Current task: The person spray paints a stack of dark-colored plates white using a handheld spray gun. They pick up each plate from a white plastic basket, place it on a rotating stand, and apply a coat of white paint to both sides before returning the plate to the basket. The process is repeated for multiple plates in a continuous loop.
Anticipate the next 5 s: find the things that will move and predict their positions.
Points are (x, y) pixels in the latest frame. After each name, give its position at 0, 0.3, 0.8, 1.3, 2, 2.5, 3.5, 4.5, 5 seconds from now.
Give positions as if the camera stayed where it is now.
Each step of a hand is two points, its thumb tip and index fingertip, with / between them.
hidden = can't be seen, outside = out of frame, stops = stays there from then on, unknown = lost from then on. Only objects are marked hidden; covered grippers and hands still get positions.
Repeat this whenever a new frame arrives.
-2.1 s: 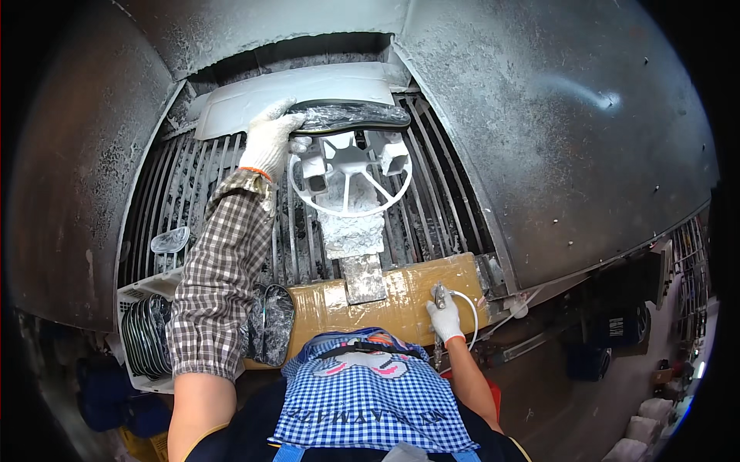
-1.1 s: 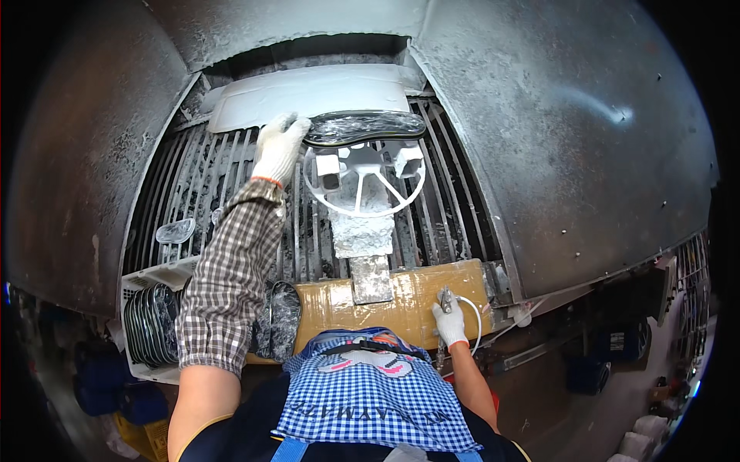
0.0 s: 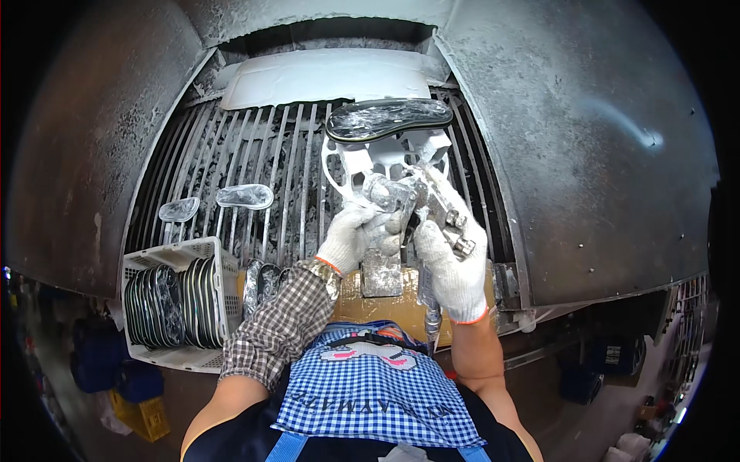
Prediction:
metal spray gun: (423, 199) (437, 189) (463, 185) (466, 184) (485, 183) (511, 185) (515, 220) (472, 195) (496, 190)
left hand: (370, 217)/(379, 201) (370, 214)/(379, 199) (372, 213)/(380, 200) (372, 213)/(383, 200) (364, 215)/(374, 203) (347, 208)/(361, 194) (350, 206)/(363, 193) (301, 164)/(311, 164) (306, 168)/(312, 168)
right hand: (415, 226)/(420, 176) (426, 204)/(433, 168) (452, 194)/(464, 163) (461, 191)/(467, 162) (478, 188)/(486, 162) (504, 188)/(513, 165) (510, 225)/(513, 195) (469, 199)/(475, 169) (492, 194)/(498, 170)

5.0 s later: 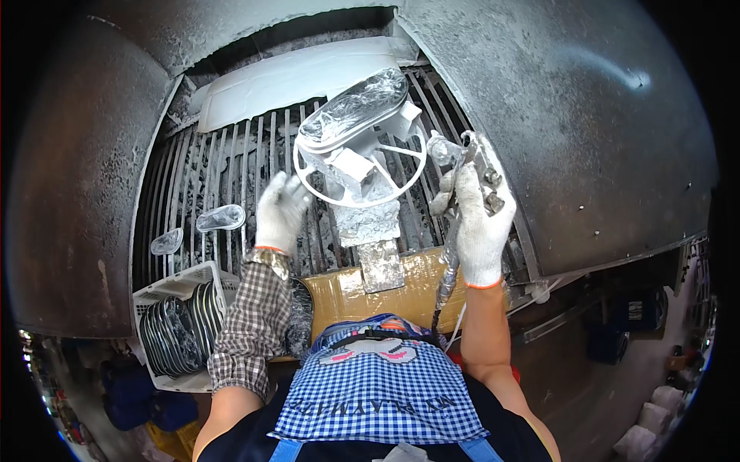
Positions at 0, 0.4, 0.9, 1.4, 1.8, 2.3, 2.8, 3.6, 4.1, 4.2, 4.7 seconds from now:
metal spray gun: (469, 163) (435, 171) (462, 166) (481, 169) (509, 177) (494, 190) (501, 198) (441, 170) (484, 152) (475, 157) (445, 194)
left hand: (282, 176)/(288, 175) (328, 211)/(343, 195) (308, 207)/(327, 188) (283, 197)/(299, 185) (284, 194)/(296, 185) (330, 208)/(344, 195) (299, 199)/(316, 187) (314, 215)/(330, 210) (302, 206)/(327, 196) (298, 203)/(322, 193) (288, 196)/(305, 189)
right hand: (464, 168)/(469, 141) (430, 178)/(436, 144) (456, 172)/(458, 144) (476, 171)/(480, 145) (504, 181)/(511, 154) (488, 196)/(490, 165) (498, 205)/(496, 172) (442, 178)/(441, 145) (472, 155)/(485, 126) (460, 167)/(473, 135) (444, 204)/(443, 166)

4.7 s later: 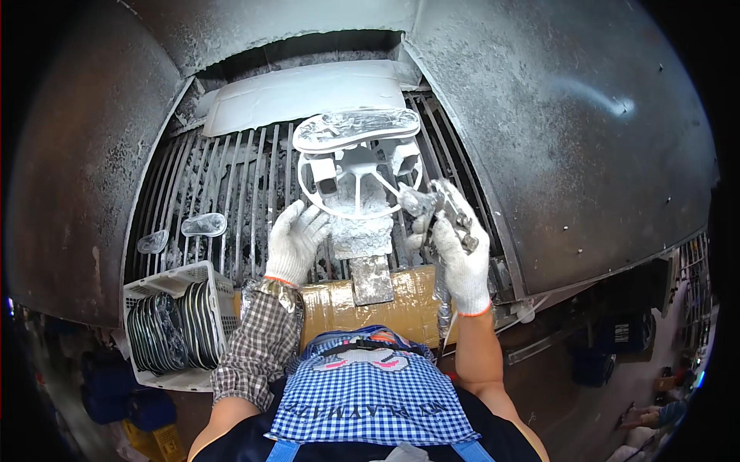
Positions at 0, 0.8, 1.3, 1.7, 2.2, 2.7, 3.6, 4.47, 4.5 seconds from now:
black plastic-wrapped shoe sole: (356, 128) (341, 130) (236, 164) (263, 240) (235, 237) stops
black plastic-wrapped shoe sole: hidden (265, 306) (265, 306) (265, 306) (265, 306) (265, 306) (362, 136) (357, 124) (357, 124)
metal spray gun: (439, 210) (463, 288) (449, 286) (434, 283) (429, 281) (433, 286) (449, 298) stops
left hand: (290, 204)/(307, 200) (362, 127)/(378, 134) (270, 148)/(280, 143) (274, 236)/(279, 231) (261, 237)/(276, 241) (294, 293)/(288, 274) (298, 138)/(298, 121) (308, 122)/(297, 113) (307, 122)/(294, 113)
right hand: (439, 219)/(439, 186) (455, 290)/(460, 273) (442, 288)/(445, 271) (424, 286)/(427, 270) (421, 283)/(423, 267) (423, 291)/(426, 273) (442, 301)/(449, 285) stops

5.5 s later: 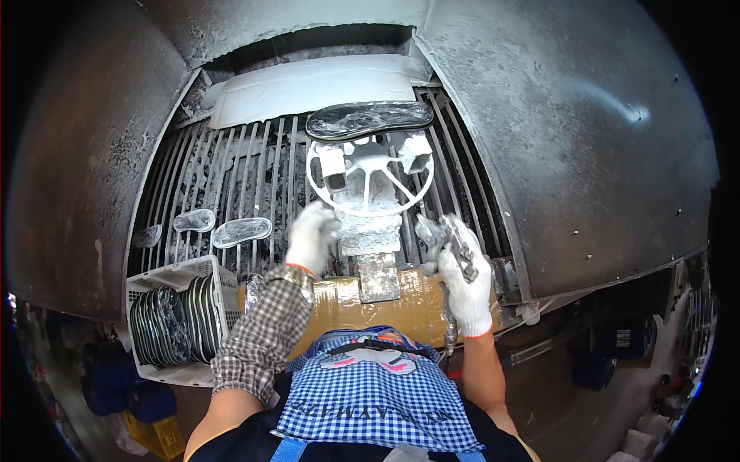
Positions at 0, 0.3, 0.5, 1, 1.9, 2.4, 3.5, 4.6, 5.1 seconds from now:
metal spray gun: (450, 240) (400, 199) (399, 188) (428, 180) (463, 179) (468, 180) (503, 218) (457, 195) (477, 186)
left hand: (331, 211)/(329, 203) (358, 224)/(364, 206) (354, 220)/(364, 205) (356, 220)/(369, 210) (359, 221)/(372, 214) (355, 223)/(365, 213) (348, 221)/(359, 204) (284, 184)/(300, 183) (275, 166)/(286, 165)
right hand: (441, 254)/(448, 223) (394, 219)/(404, 168) (388, 209)/(396, 162) (417, 193)/(426, 161) (455, 186)/(464, 158) (459, 190)/(469, 160) (500, 225)/(503, 193) (453, 203)/(456, 174) (472, 189)/(474, 165)

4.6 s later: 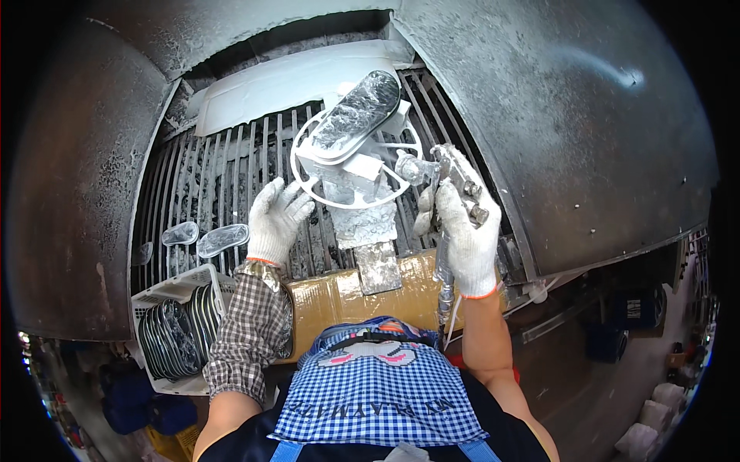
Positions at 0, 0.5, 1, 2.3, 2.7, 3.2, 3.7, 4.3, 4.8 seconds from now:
metal spray gun: (444, 178) (465, 166) (470, 181) (497, 190) (477, 192) (497, 205) (470, 206) (423, 174) (456, 170)
left hand: (270, 184)/(286, 181) (259, 167)/(272, 164) (316, 210)/(327, 205) (309, 209)/(327, 197) (290, 198)/(310, 188) (312, 207)/(328, 197) (315, 208)/(332, 195) (277, 196)/(291, 187) (309, 207)/(325, 192)
right hand: (439, 187)/(441, 155) (459, 170)/(460, 144) (455, 195)/(466, 162) (487, 200)/(497, 166) (468, 205)/(476, 168) (492, 216)/(497, 181) (473, 218)/(472, 178) (413, 191)/(420, 155) (441, 182)/(454, 148)

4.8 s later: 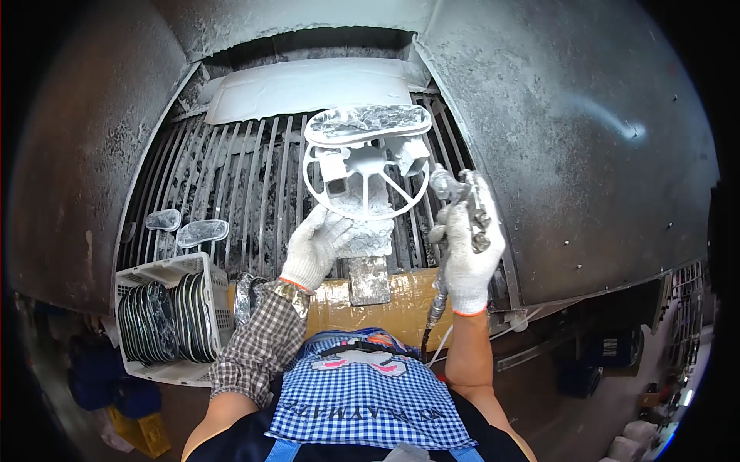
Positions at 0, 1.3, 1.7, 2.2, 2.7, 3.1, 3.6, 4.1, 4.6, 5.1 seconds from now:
black plastic-wrapped shoe sole: (368, 124) (366, 124) (312, 132) (284, 231) (267, 207) stops
black plastic-wrapped shoe sole: hidden hidden (231, 299) (231, 299) (231, 299) (231, 299) (264, 312) (385, 148) (375, 117) (371, 121)
metal spray gun: (467, 199) (466, 298) (459, 298) (447, 292) (442, 290) (438, 294) (444, 301) (453, 306) stops
left hand: (319, 213)/(334, 200) (386, 137)/(385, 138) (312, 133)/(316, 128) (278, 232)/(282, 229) (263, 214)/(275, 217) (269, 258)/(265, 256) (286, 297)/(284, 286) (320, 125)/(319, 109) (325, 106)/(325, 94) (315, 113)/(308, 102)
right hand: (454, 208)/(468, 179) (460, 300)/(471, 284) (453, 301)/(461, 285) (439, 295)/(448, 277) (435, 290)/(444, 273) (432, 297)/(441, 280) (436, 304)/(444, 286) (447, 308)/(457, 290) stops

